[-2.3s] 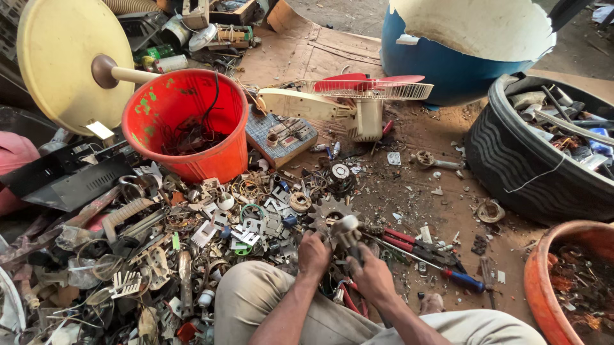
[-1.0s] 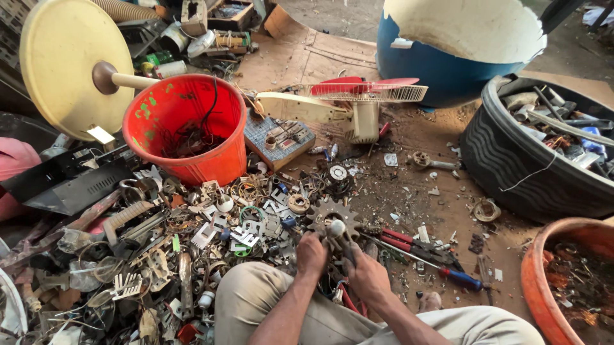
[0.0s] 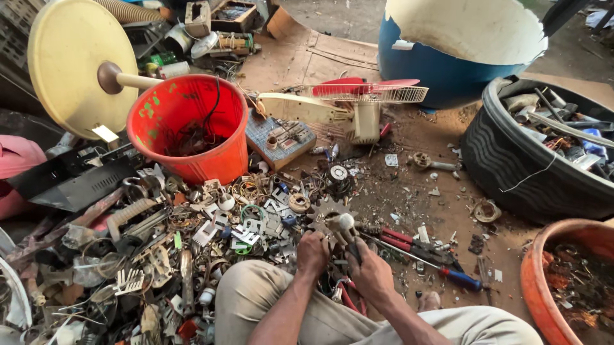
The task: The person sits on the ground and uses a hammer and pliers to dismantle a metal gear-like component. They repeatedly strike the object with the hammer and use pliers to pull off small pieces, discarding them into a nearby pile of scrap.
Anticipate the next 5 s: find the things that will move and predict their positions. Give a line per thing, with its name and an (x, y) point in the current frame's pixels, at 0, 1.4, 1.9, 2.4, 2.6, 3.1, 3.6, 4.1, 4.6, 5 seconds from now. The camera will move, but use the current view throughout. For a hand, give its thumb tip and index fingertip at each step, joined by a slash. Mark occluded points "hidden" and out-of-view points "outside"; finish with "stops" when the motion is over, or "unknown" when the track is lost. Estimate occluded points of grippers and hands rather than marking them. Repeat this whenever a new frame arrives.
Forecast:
steel-headed hammer: (351, 245) (365, 265) (358, 266) (356, 266) (355, 267) (354, 275) (345, 263) (352, 267) stops
left hand: (325, 238)/(323, 241) (319, 234)/(318, 235) (329, 239)/(324, 235) (325, 240)/(323, 237) (310, 233)/(313, 235) (445, 204)/(471, 216) (351, 219)/(345, 219) (326, 242)/(323, 234) (304, 231)/(300, 223) (315, 223)/(318, 215)
right hand: (349, 257)/(355, 242) (360, 254)/(357, 260) (355, 257)/(353, 263) (354, 261)/(353, 266) (356, 260)/(354, 267) (353, 254)/(353, 259) (353, 260)/(351, 266) (353, 261)/(352, 270) (353, 260)/(354, 267) (351, 260)/(355, 266)

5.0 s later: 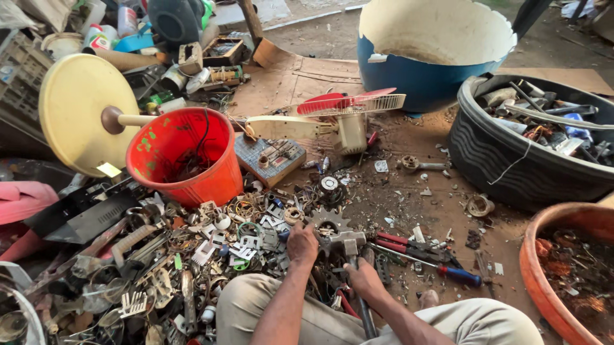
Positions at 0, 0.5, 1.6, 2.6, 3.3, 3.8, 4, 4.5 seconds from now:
steel-headed hammer: (355, 272) (361, 276) (372, 272) stops
small metal scrap component: hidden (340, 248) (335, 292) (334, 298) (327, 291) (326, 294) (327, 295) (326, 299)
left hand: (310, 231)/(312, 224) (335, 255)/(338, 249) (331, 294)/(336, 288) (330, 309)/(331, 296) (327, 295)/(320, 287) (328, 295)/(324, 290) (328, 298)/(324, 292) (327, 301)/(323, 294)
right hand: (347, 264)/(352, 269) (346, 249)/(341, 256) (343, 289)/(338, 295) (337, 298)/(331, 299) (335, 292)/(332, 291) (335, 294)/(332, 293) (336, 293)/(332, 293) (334, 297)/(328, 304)

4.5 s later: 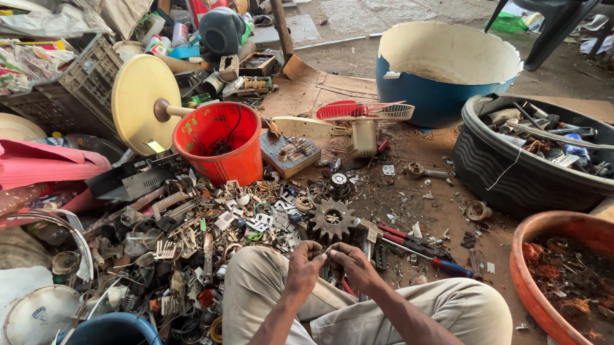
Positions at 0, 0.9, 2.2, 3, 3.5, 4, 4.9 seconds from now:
steel-headed hammer: (368, 249) (368, 249) (368, 249) (368, 249) (368, 249) (367, 252) (336, 223)
small metal scrap component: (325, 252) (325, 253) (324, 253) (330, 253) (330, 252) (314, 218) hidden
left hand: (326, 254)/(323, 249) (324, 255)/(320, 248) (324, 256)/(319, 248) (327, 255)/(331, 249) (326, 254)/(330, 247) (316, 226)/(312, 219) (318, 226)/(317, 220)
right hand: (331, 251)/(326, 256) (331, 251)/(328, 259) (332, 252)/(328, 254) (334, 251)/(332, 254) (333, 250)/(327, 254) (364, 251)/(373, 245) (341, 239)/(342, 218)

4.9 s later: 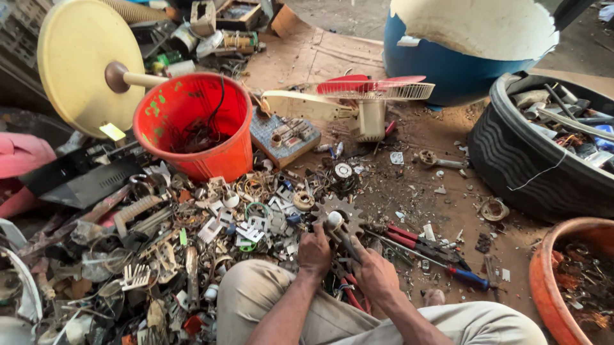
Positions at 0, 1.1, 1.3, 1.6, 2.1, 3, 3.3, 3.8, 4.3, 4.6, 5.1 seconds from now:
left hand: (320, 237)/(319, 229) (324, 240)/(325, 228) (322, 237)/(324, 231) (322, 238)/(324, 231) (321, 242)/(322, 233) (318, 237)/(304, 228) (314, 238)/(313, 236) (319, 239)/(313, 237) (319, 239)/(312, 236) stops

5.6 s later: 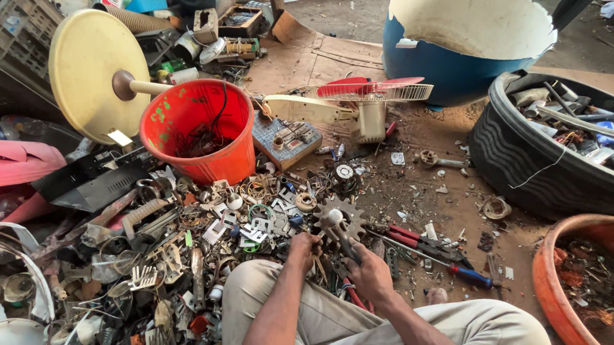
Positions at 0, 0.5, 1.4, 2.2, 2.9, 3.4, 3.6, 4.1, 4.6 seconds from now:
steel-headed hammer: (344, 240) (343, 244) (348, 240) (357, 257) (360, 268) stops
small metal scrap component: (318, 241) hidden hidden (327, 235) (361, 273) (348, 287) (350, 299) (350, 309) (351, 309)
left hand: (315, 237)/(318, 237) (307, 235)/(313, 234) (315, 236)/(310, 232) (330, 234)/(325, 232) (361, 277)/(359, 284) (343, 287)/(334, 281) (345, 298)/(336, 289) (344, 307)/(337, 297) (345, 310)/(338, 300)
right hand: (346, 260)/(351, 240) (350, 262)/(351, 241) (352, 263)/(355, 242) (352, 255)/(357, 244) (366, 254)/(364, 261) (364, 282)/(356, 280) (361, 297)/(357, 296) (359, 309)/(354, 308) (360, 307)/(356, 308)

